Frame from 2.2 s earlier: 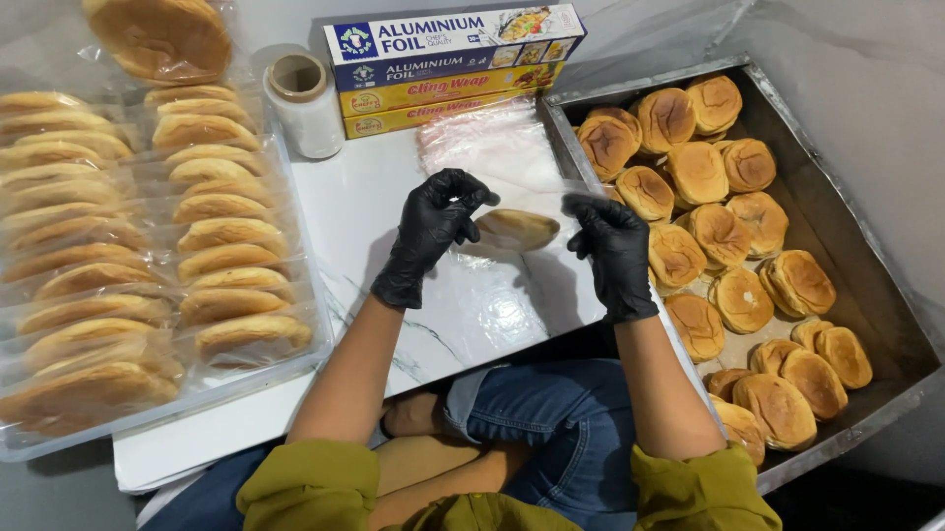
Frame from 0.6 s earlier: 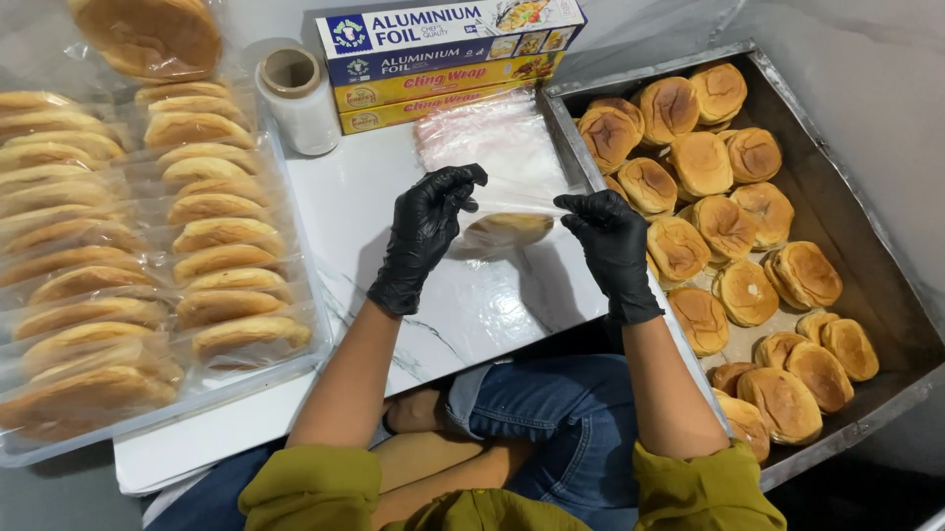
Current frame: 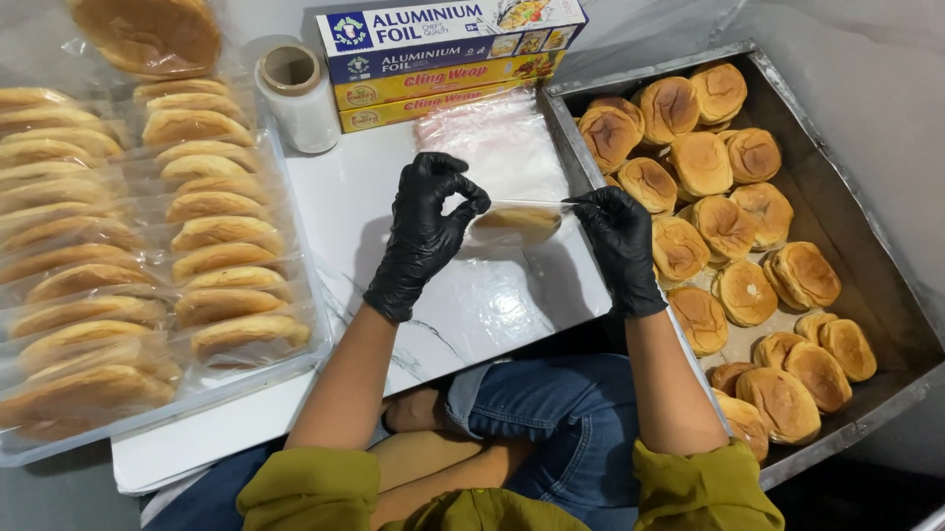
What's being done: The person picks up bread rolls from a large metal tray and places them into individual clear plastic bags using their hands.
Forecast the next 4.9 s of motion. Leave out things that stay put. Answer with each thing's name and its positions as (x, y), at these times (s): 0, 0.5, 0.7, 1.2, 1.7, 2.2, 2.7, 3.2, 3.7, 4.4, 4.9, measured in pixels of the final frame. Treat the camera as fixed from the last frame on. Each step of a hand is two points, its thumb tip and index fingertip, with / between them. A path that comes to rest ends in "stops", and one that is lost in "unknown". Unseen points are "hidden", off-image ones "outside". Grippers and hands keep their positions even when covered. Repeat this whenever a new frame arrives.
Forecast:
bread roll in clear plastic bag: (517, 223) (544, 242) (538, 249) (510, 275) (507, 257) (516, 251) (516, 256) (511, 277) (506, 276) (511, 244) (518, 239)
left hand: (483, 198)/(478, 195) (465, 174)/(459, 173) (479, 173)/(461, 156) (520, 248)/(518, 237) (511, 223)/(504, 209) (515, 258)/(510, 205) (518, 266)/(522, 216) (513, 287)/(526, 238) (512, 269)/(509, 225) (480, 189)/(471, 181) (516, 193)/(503, 174)
right hand: (570, 203)/(576, 196) (616, 187)/(611, 193) (602, 190)/(598, 195) (542, 220)/(552, 215) (519, 255)/(540, 196) (525, 249)/(545, 187) (524, 255)/(540, 188) (543, 235)/(549, 217) (524, 226)/(518, 231) (547, 192)/(544, 203) (568, 193)/(566, 206)

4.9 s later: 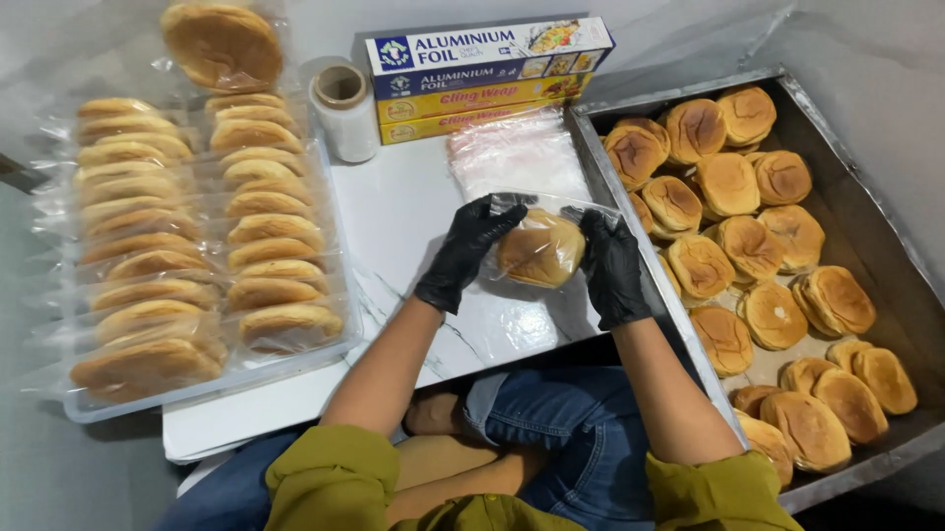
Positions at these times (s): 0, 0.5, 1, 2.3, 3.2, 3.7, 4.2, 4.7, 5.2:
bread roll in clear plastic bag: (539, 248) (547, 241) (522, 275) (229, 73) (222, 68) stops
empty clear plastic bag: hidden hidden hidden hidden hidden (532, 202) (530, 195) (588, 212) (556, 235)
left hand: (538, 203)/(527, 185) (472, 185)/(475, 178) (524, 284)/(531, 229) (232, 71)/(212, 21) outside (524, 207)/(508, 166) (507, 200)/(503, 163) (593, 265)/(597, 186) (555, 198)/(543, 154)
right hand: (589, 206)/(586, 218) (599, 204)/(598, 212) (543, 233)/(538, 238) (570, 232)/(547, 212) (551, 253)/(534, 240) (524, 286)/(525, 277) (546, 251)/(541, 250) (648, 195)/(653, 186) (608, 207)/(596, 203)

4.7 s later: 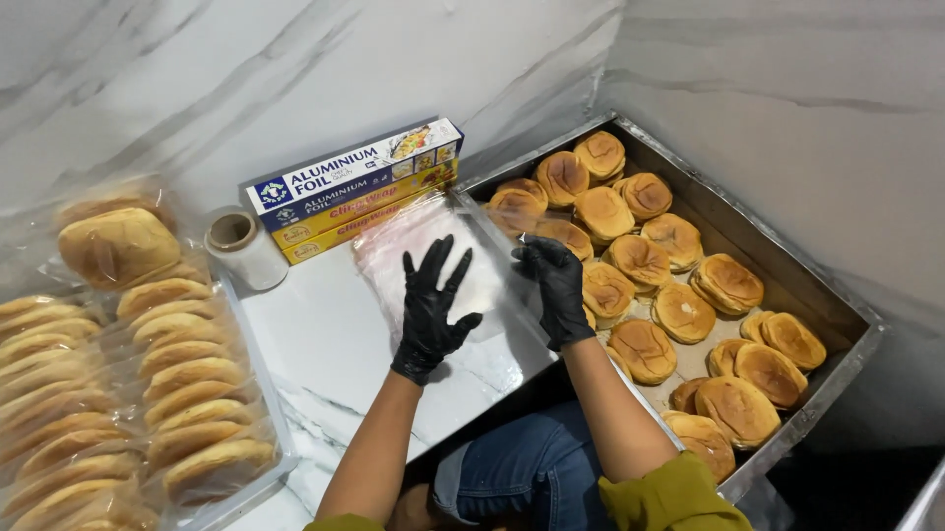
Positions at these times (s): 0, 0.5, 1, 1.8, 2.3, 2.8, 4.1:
empty clear plastic bag: (484, 273) (463, 301) (463, 311) (466, 335) (440, 334) (472, 312) (463, 341)
left hand: (492, 320)/(473, 253) (449, 270)/(429, 236) (445, 263)/(439, 255) (427, 298)/(437, 287) (387, 276)/(410, 274) (440, 330)/(457, 332) (422, 291)/(430, 304)
right hand: (524, 246)/(526, 237) (493, 265)/(484, 265) (502, 258)/(504, 252) (501, 261)/(488, 272) (502, 259)/(481, 277) (533, 250)/(524, 258) (503, 261)/(495, 266)

